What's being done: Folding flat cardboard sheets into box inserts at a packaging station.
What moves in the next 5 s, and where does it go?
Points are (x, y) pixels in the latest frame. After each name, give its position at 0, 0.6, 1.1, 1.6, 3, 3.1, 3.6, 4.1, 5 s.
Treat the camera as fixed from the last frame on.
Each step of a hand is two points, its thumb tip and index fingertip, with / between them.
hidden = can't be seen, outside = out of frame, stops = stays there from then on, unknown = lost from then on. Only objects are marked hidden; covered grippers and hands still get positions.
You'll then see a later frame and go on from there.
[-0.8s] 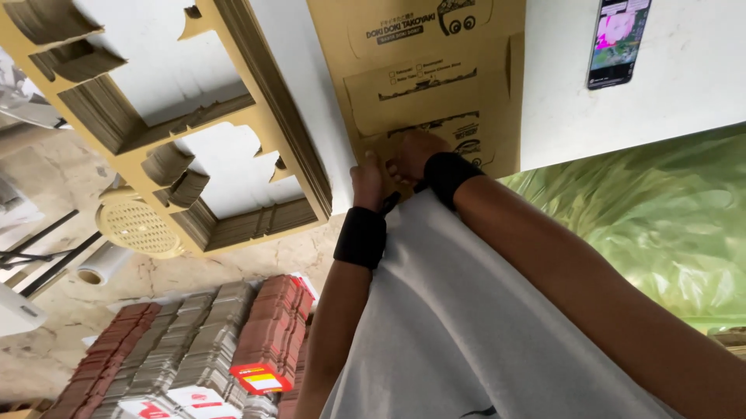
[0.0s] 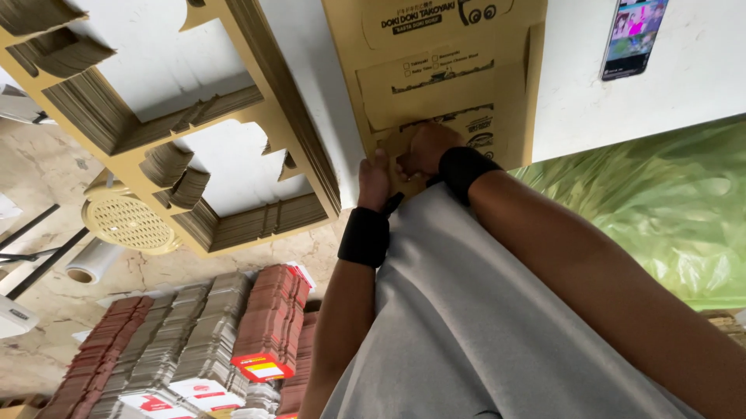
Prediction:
bunch of small brown cardboard pieces: (404, 161) (405, 155) (408, 158) (424, 163) (416, 122) (408, 142) (406, 143) stops
left hand: (383, 144)/(386, 158) (388, 150)/(379, 158) (389, 153)/(374, 163) (394, 147)/(375, 146) (398, 148)/(377, 139) (397, 138)/(376, 138) (386, 129)/(370, 133) (387, 135)/(370, 143) (393, 143)/(371, 139)
right hand: (401, 173)/(413, 179) (412, 162)/(426, 167) (414, 166)/(424, 176) (417, 162)/(436, 173) (403, 144)/(421, 157) (404, 144)/(417, 163) (395, 149)/(415, 162) (392, 149)/(418, 161) (399, 146)/(411, 158)

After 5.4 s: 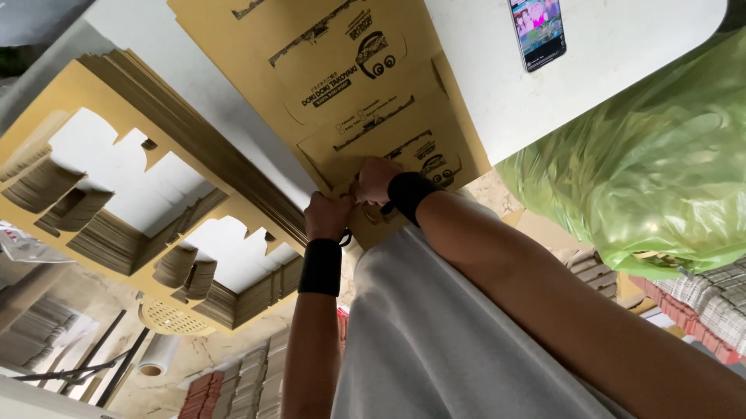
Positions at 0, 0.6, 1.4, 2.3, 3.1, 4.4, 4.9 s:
bunch of small brown cardboard pieces: (361, 198) (362, 197) (360, 195) (364, 197) (362, 186) (364, 182) (362, 197)
left hand: (348, 198)/(330, 200) (347, 198)/(334, 197) (344, 196)/(332, 199) (349, 190)/(326, 188) (363, 203)/(329, 195) (347, 180)/(336, 184) (347, 195)/(329, 196)

